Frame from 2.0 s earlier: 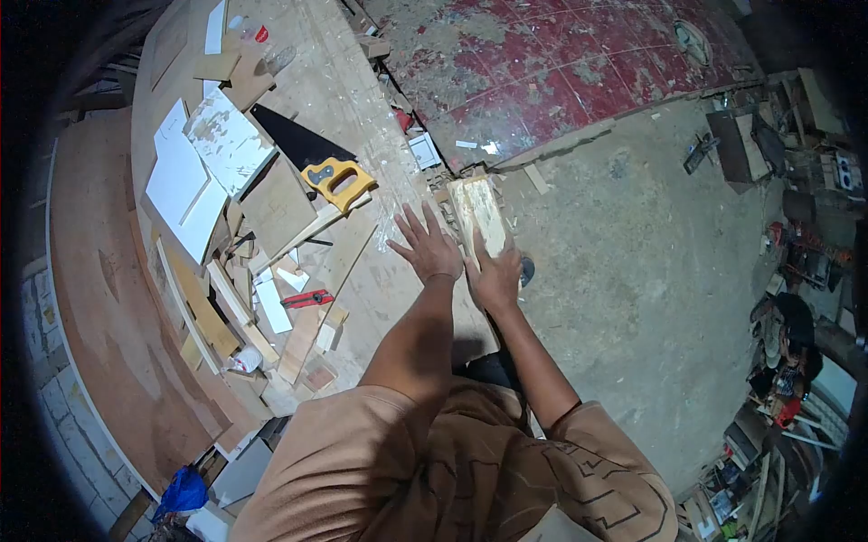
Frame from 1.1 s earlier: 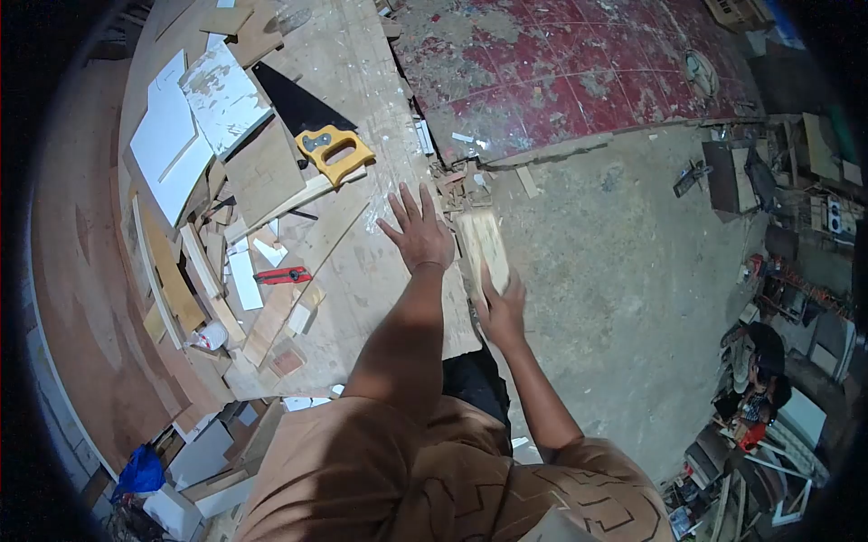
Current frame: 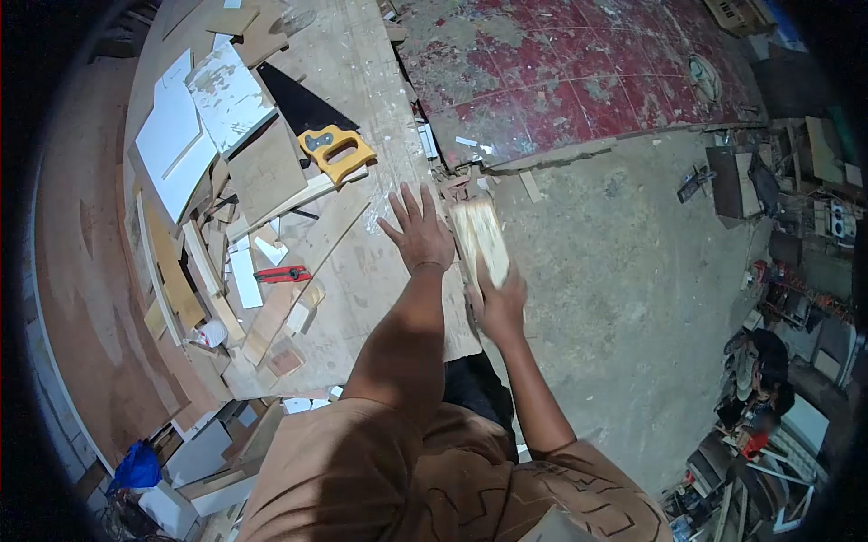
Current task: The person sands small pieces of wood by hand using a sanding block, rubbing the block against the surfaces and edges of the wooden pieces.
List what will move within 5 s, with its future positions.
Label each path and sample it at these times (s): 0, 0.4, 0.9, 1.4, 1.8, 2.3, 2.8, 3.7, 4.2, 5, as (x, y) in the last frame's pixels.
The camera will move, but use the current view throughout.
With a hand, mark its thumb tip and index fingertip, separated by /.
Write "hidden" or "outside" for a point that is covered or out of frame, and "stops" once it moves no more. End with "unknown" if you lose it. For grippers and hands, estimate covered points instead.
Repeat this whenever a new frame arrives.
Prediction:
wooden sanding block: (481, 248) (467, 178) (489, 276) (489, 285) (479, 205) (482, 239) (480, 237) (528, 261) (516, 224) (483, 232)
right hand: (471, 291)/(482, 255) (465, 206)/(477, 179) (479, 312)/(491, 278) (477, 318)/(489, 284) (480, 210)/(476, 197) (513, 240)/(484, 239) (511, 247)/(481, 237) (555, 281)/(520, 248) (539, 239)/(519, 210) (501, 217)/(483, 217)

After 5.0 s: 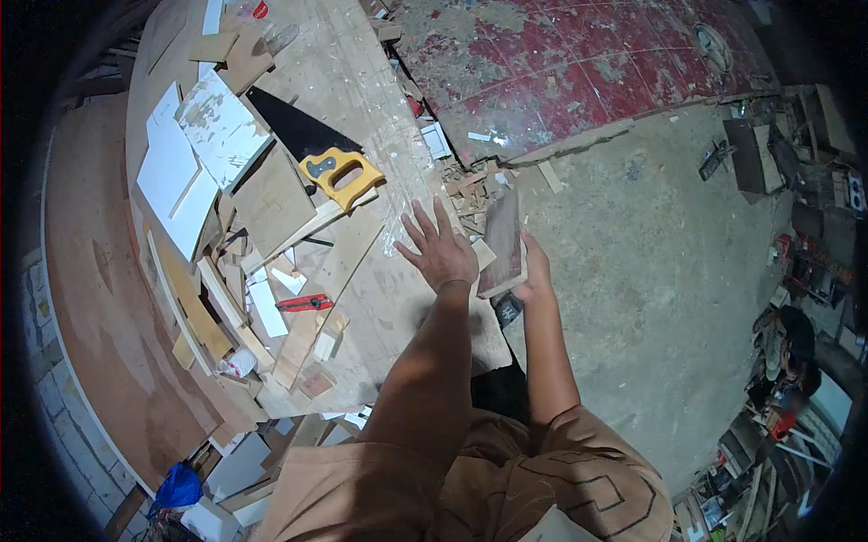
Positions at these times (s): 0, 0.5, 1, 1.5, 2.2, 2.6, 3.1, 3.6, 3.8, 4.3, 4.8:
wooden sanding block: (505, 244) (509, 249) (503, 239) (524, 220) (539, 236) (508, 226) (504, 214) (525, 286) (489, 232) (518, 283) (519, 232)
right hand: (523, 228)/(503, 228) (532, 229)/(514, 223) (503, 256)/(508, 230) (517, 234)/(537, 211) (526, 242)/(547, 226) (502, 246)/(515, 213) (500, 238)/(504, 207) (537, 309)/(521, 276) (499, 257)/(490, 221) (528, 303)/(515, 271) (518, 249)/(515, 223)

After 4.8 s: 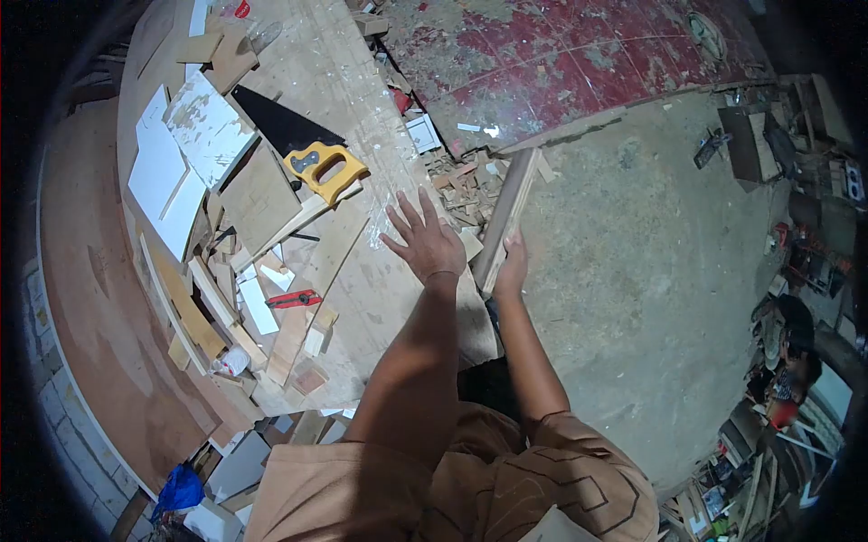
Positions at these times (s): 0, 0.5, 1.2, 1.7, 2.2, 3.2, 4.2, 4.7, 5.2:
wooden sanding block: (507, 221) (521, 211) (528, 217) (486, 230) (476, 185) (504, 248) (487, 235) (523, 214) (513, 194)
right hand: (507, 238)/(504, 212) (521, 217)/(534, 201) (522, 222)/(541, 207) (495, 274)/(494, 237) (473, 218)/(483, 181) (530, 247)/(495, 242) (487, 264)/(492, 234) (528, 212)/(537, 202) (511, 194)/(527, 174)

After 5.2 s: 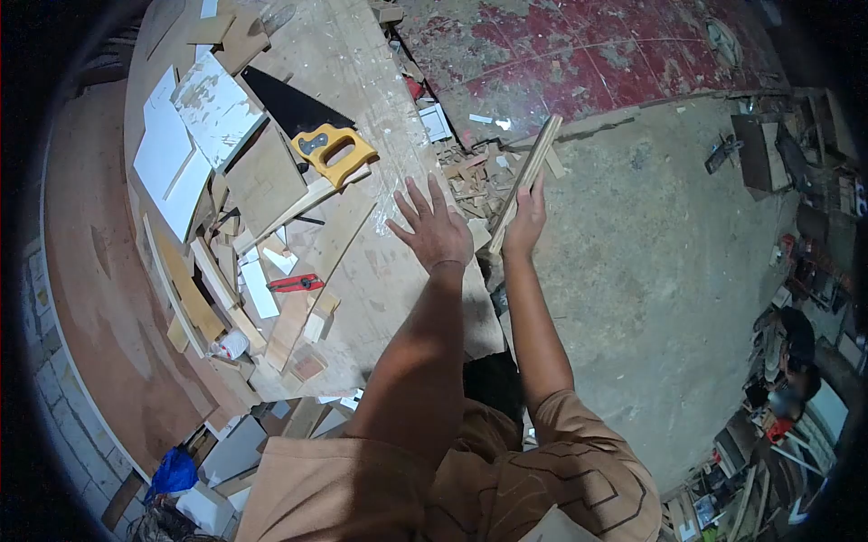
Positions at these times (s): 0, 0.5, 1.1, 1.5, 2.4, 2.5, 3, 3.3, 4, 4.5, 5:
wooden sanding block: (525, 186) (516, 268) (515, 261) (503, 213) (486, 200) (486, 203) (488, 195) (501, 233) (605, 263) (610, 323) (570, 299)
small thin plywood piece: (479, 233) (478, 234) (478, 234) (478, 234) (477, 235) (477, 235) (476, 235) (475, 238) (477, 237) (468, 252) (463, 257)
right hand: (522, 185)/(539, 166) (516, 274)/(509, 246) (523, 271)/(509, 257) (533, 219)/(505, 213) (488, 218)/(492, 191) (493, 210)/(489, 193) (491, 207)/(492, 186) (498, 275)/(503, 240) (602, 266)/(613, 246) (611, 327)/(621, 312) (567, 307)/(580, 284)

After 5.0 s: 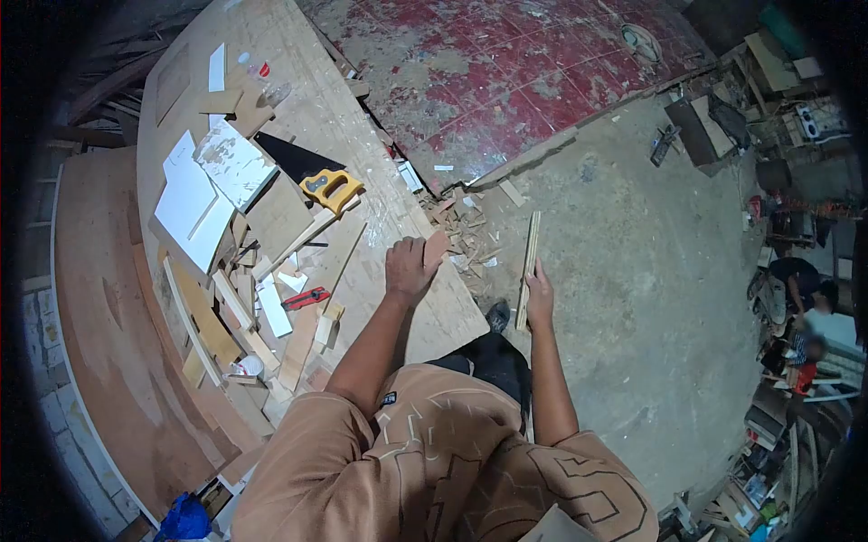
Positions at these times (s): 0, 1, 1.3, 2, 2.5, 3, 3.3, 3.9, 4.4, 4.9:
wooden sanding block: (529, 270) (473, 244) (462, 227) (460, 224) (463, 223) (454, 197) (464, 240) (457, 232) (456, 218) (447, 225)
left hand: (440, 262)/(425, 244) (430, 228)/(398, 212) stops
right hand: (527, 274)/(535, 257) (482, 236)/(473, 234) (469, 220)/(458, 221) (453, 233)/(455, 214) (459, 229)/(463, 216) (456, 193)/(454, 186) (466, 246)/(461, 227) (461, 243)/(459, 226) (456, 220)/(456, 206) (450, 227)/(455, 228)

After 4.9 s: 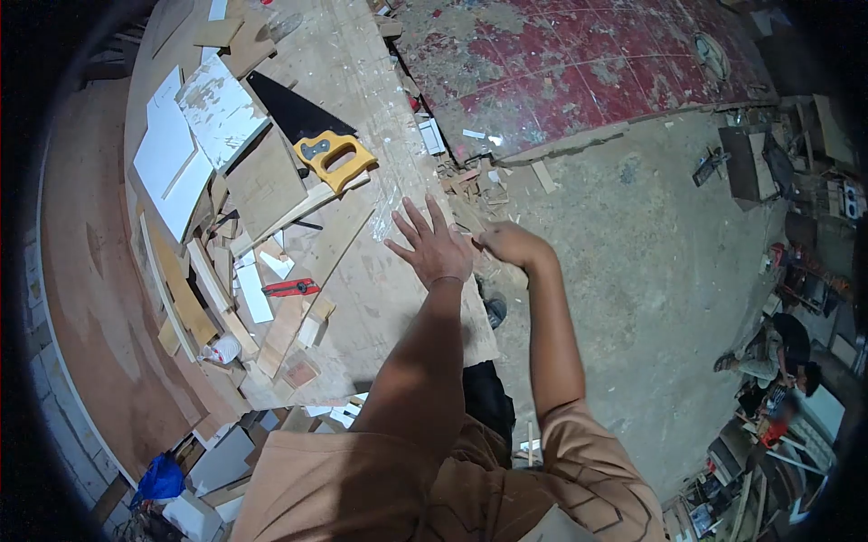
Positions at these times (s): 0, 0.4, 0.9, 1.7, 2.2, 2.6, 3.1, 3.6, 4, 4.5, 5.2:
wooden sanding block: (476, 228) (502, 261) (502, 258) (502, 203) (505, 192) (497, 256) (503, 256) (498, 250) (507, 205) (506, 214) (517, 273)
right hand: (480, 234)/(484, 231) (487, 253)/(495, 250) (512, 266)/(500, 243) (504, 202)/(513, 178) (514, 195)/(515, 176) (504, 261)/(497, 237) (496, 252)/(495, 249) (505, 254)/(495, 238) (498, 206)/(511, 189) (509, 211)/(516, 195) (515, 281)/(510, 260)

